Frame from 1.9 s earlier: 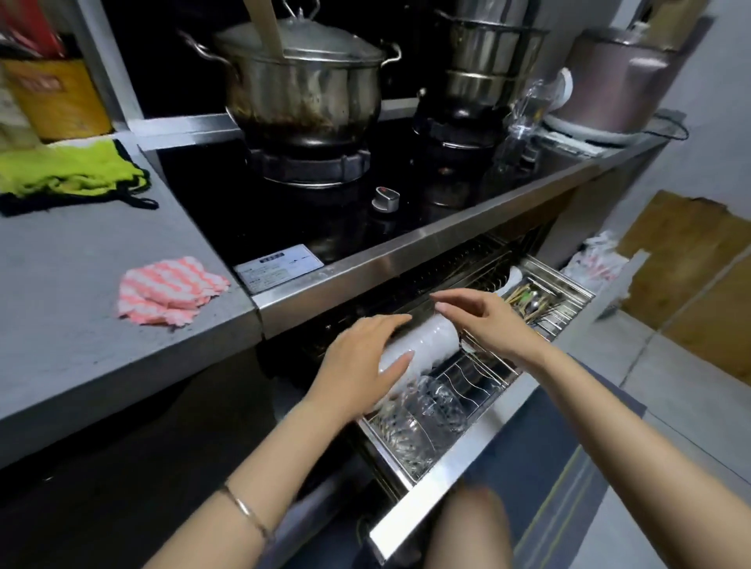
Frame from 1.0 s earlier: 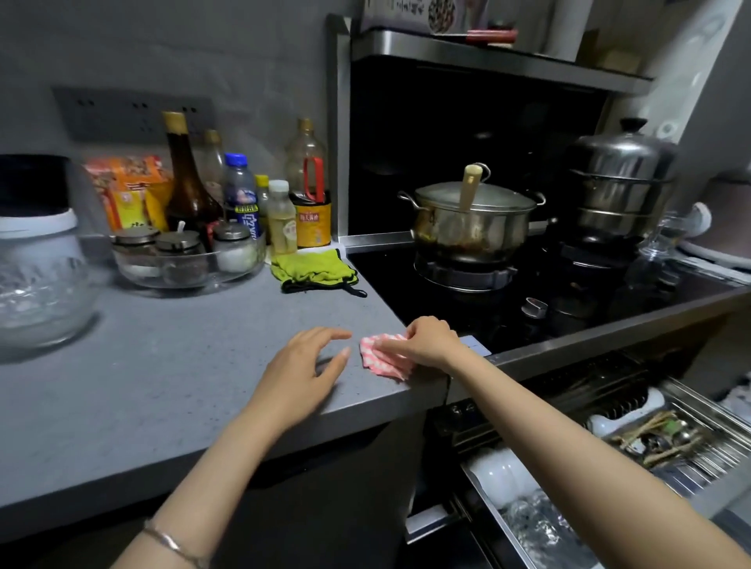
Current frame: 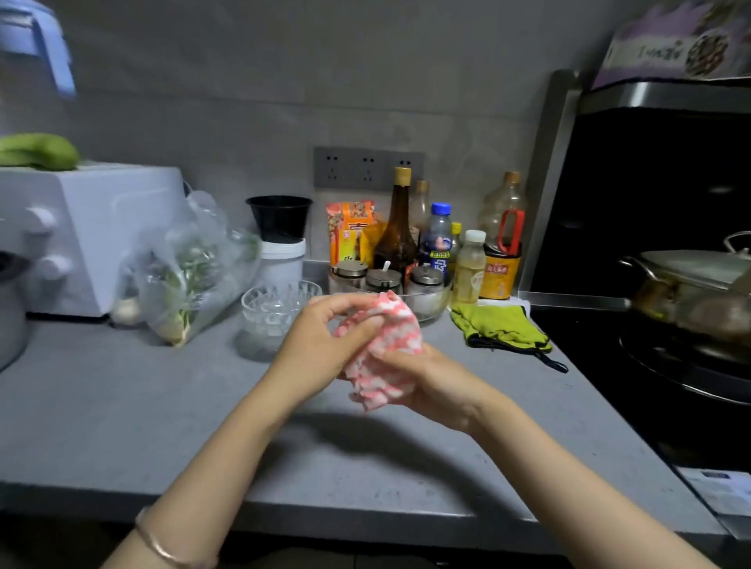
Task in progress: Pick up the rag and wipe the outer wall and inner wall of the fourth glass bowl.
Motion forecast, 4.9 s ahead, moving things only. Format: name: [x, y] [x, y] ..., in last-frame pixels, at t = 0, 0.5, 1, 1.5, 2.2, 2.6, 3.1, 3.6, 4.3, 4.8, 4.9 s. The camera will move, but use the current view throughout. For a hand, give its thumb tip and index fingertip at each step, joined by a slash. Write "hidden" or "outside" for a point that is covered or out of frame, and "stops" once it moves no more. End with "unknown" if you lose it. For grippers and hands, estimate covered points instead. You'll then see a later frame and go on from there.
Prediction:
pink and white striped rag: [383, 350] [348, 347] [364, 349] [507, 351] [607, 380] [612, 396] [625, 460] [607, 469] [632, 468] [600, 486] [619, 479]
patterned clear glass bowl: [279, 309] [282, 311] [283, 287] [414, 317] [571, 443] [570, 458] [571, 481] [569, 509] [566, 495] [575, 540] [569, 522]
left hand: [384, 318]/[387, 302] [286, 314]/[290, 305] [293, 296]/[297, 298] [402, 299]/[412, 316] [547, 380]/[579, 428] [533, 401]/[566, 451] [523, 408]/[555, 467] [544, 424]/[582, 469] [502, 421]/[540, 492] [586, 434]/[547, 511] [533, 400]/[536, 503]
right hand: [362, 352]/[349, 345] [339, 339]/[326, 344] [355, 348]/[342, 351] [506, 311]/[480, 324] [610, 378]/[572, 348] [594, 382]/[588, 353] [592, 441]/[620, 452] [613, 478]/[565, 400] [627, 419]/[572, 422] [610, 438]/[606, 521] [640, 440]/[571, 460]

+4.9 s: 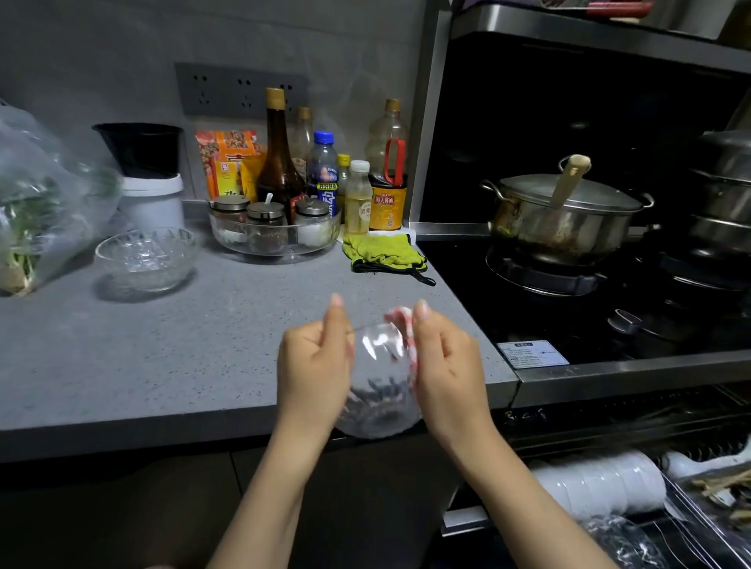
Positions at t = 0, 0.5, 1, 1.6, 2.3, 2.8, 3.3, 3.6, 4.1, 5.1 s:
pink and white striped rag: [406, 337] [399, 309] [422, 361] [411, 333] [366, 320] [433, 356] [386, 323] [398, 312] [395, 335] [405, 338]
patterned clear glass bowl: [379, 380] [370, 360] [374, 383] [382, 379] [371, 380] [377, 363] [373, 373] [377, 370] [377, 392] [379, 391]
left hand: [344, 285]/[347, 367] [309, 296]/[347, 362] [305, 317]/[317, 381] [369, 301]/[346, 368] [350, 303]/[377, 353] [319, 298]/[345, 343] [342, 295]/[346, 370] [338, 297]/[335, 369] [371, 301]/[340, 374] [375, 298]/[337, 370]
right hand: [419, 304]/[376, 330] [406, 310]/[376, 279] [407, 298]/[404, 367] [426, 306]/[384, 327] [375, 317]/[361, 289] [426, 298]/[420, 356] [392, 329]/[380, 293] [405, 294]/[387, 333] [405, 308]/[397, 366] [420, 312]/[388, 356]

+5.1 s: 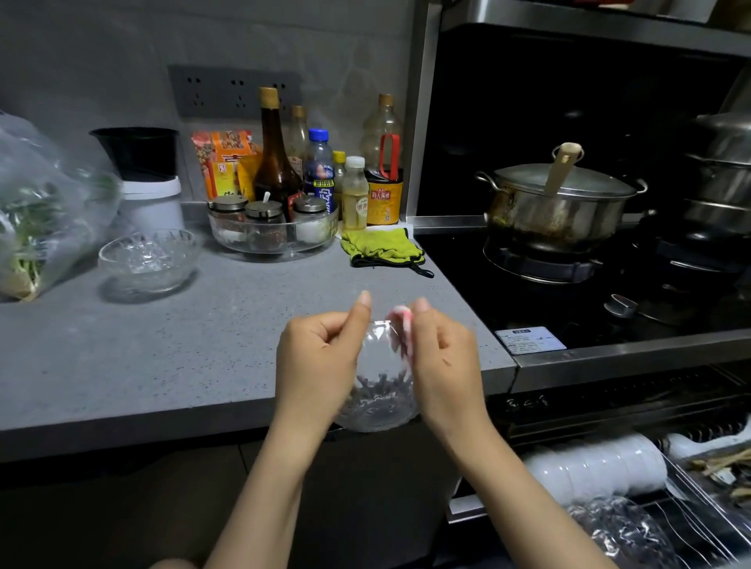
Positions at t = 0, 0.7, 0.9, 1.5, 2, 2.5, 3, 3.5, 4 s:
pink and white striped rag: [402, 325] [404, 322] [398, 322] [420, 331] [402, 344] [406, 304] [429, 332] [379, 342] [350, 390]
patterned clear glass bowl: [379, 377] [380, 381] [379, 380] [374, 372] [381, 403] [386, 366] [385, 343] [377, 350] [380, 344]
left hand: [372, 287]/[338, 358] [367, 300]/[340, 365] [374, 296]/[340, 364] [338, 289]/[352, 350] [409, 324]/[345, 374] [365, 290]/[367, 359] [351, 274]/[387, 312] [344, 315]/[365, 299] [336, 309]/[349, 299]
right hand: [415, 299]/[387, 343] [401, 308]/[412, 359] [410, 300]/[393, 348] [416, 307]/[421, 357] [409, 329]/[395, 375] [416, 295]/[390, 296] [446, 299]/[420, 352] [354, 349]/[346, 323] [348, 409]/[333, 376]

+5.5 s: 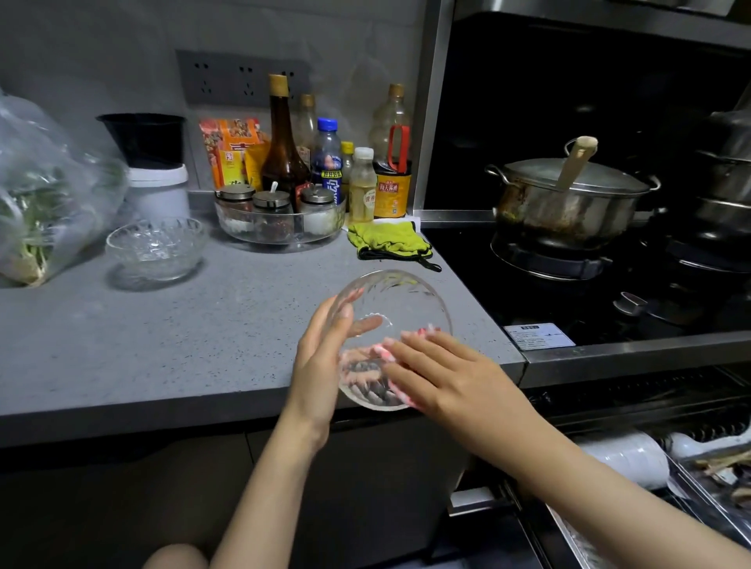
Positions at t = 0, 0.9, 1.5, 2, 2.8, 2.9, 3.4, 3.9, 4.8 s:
pink and white striped rag: [397, 364] [392, 364] [375, 371] [364, 383] [400, 362] [395, 385] [355, 382] [366, 364] [438, 329]
patterned clear glass bowl: [388, 340] [386, 339] [384, 333] [388, 338] [391, 383] [391, 374] [391, 344] [374, 333] [357, 309]
left hand: [348, 305]/[366, 282] [345, 302]/[365, 283] [375, 320]/[358, 287] [369, 321]/[364, 294] [365, 335]/[389, 333] [361, 332]/[384, 331] [342, 312]/[366, 302] [332, 295]/[370, 293] [301, 270]/[323, 290]
right hand: [404, 383]/[387, 356] [393, 383]/[382, 352] [379, 383]/[370, 365] [362, 396]/[353, 379] [423, 427]/[386, 366] [394, 461]/[382, 386] [366, 414]/[345, 382] [361, 395]/[355, 370] [433, 295]/[407, 300]

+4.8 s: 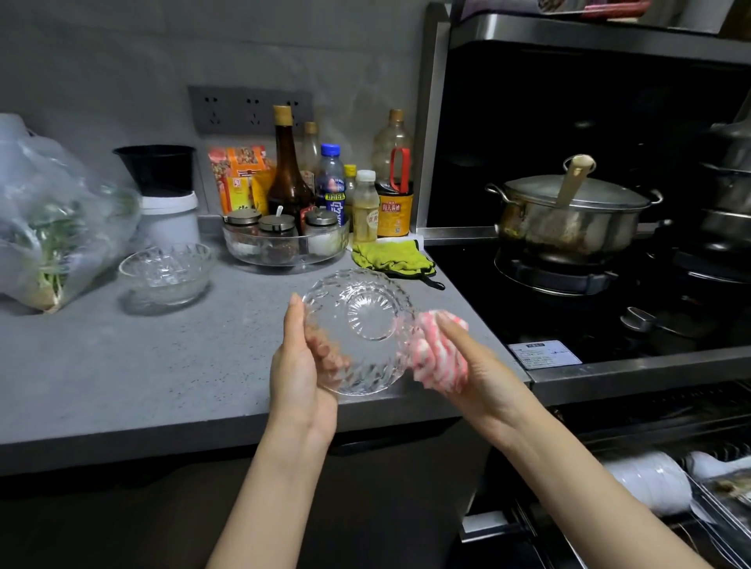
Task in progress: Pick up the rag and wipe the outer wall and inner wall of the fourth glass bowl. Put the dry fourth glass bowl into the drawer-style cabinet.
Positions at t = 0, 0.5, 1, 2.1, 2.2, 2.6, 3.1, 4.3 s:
pink and white striped rag: [439, 351] [394, 322] [384, 332] [482, 350] stops
patterned clear glass bowl: [358, 332] [365, 337] [356, 305] [416, 319] [461, 332] [663, 458] [740, 474] [666, 561]
left hand: [303, 295]/[325, 314] [314, 297]/[341, 314] [301, 274]/[329, 307] [369, 286]/[367, 326] [429, 291]/[429, 316] [640, 394]/[642, 432] [674, 512]/[633, 468] [660, 554]/[633, 510]
right hand: [432, 318]/[408, 322] [393, 349]/[382, 298] [378, 368]/[365, 307] [492, 328]/[481, 307] [531, 317]/[508, 299] [742, 455]/[697, 451] outside/[729, 452] [663, 527]/[672, 551]

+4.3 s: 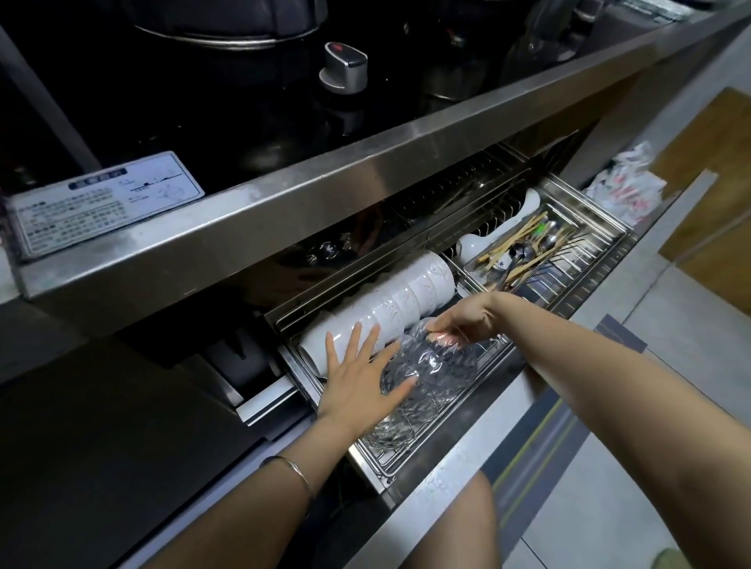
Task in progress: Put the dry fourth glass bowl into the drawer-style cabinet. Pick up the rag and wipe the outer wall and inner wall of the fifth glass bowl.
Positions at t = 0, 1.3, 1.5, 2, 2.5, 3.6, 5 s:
patterned clear glass bowl: [429, 361] outside outside hidden hidden hidden hidden
right hand: [424, 336]/[436, 347] [54, 367]/[44, 232] outside outside unknown

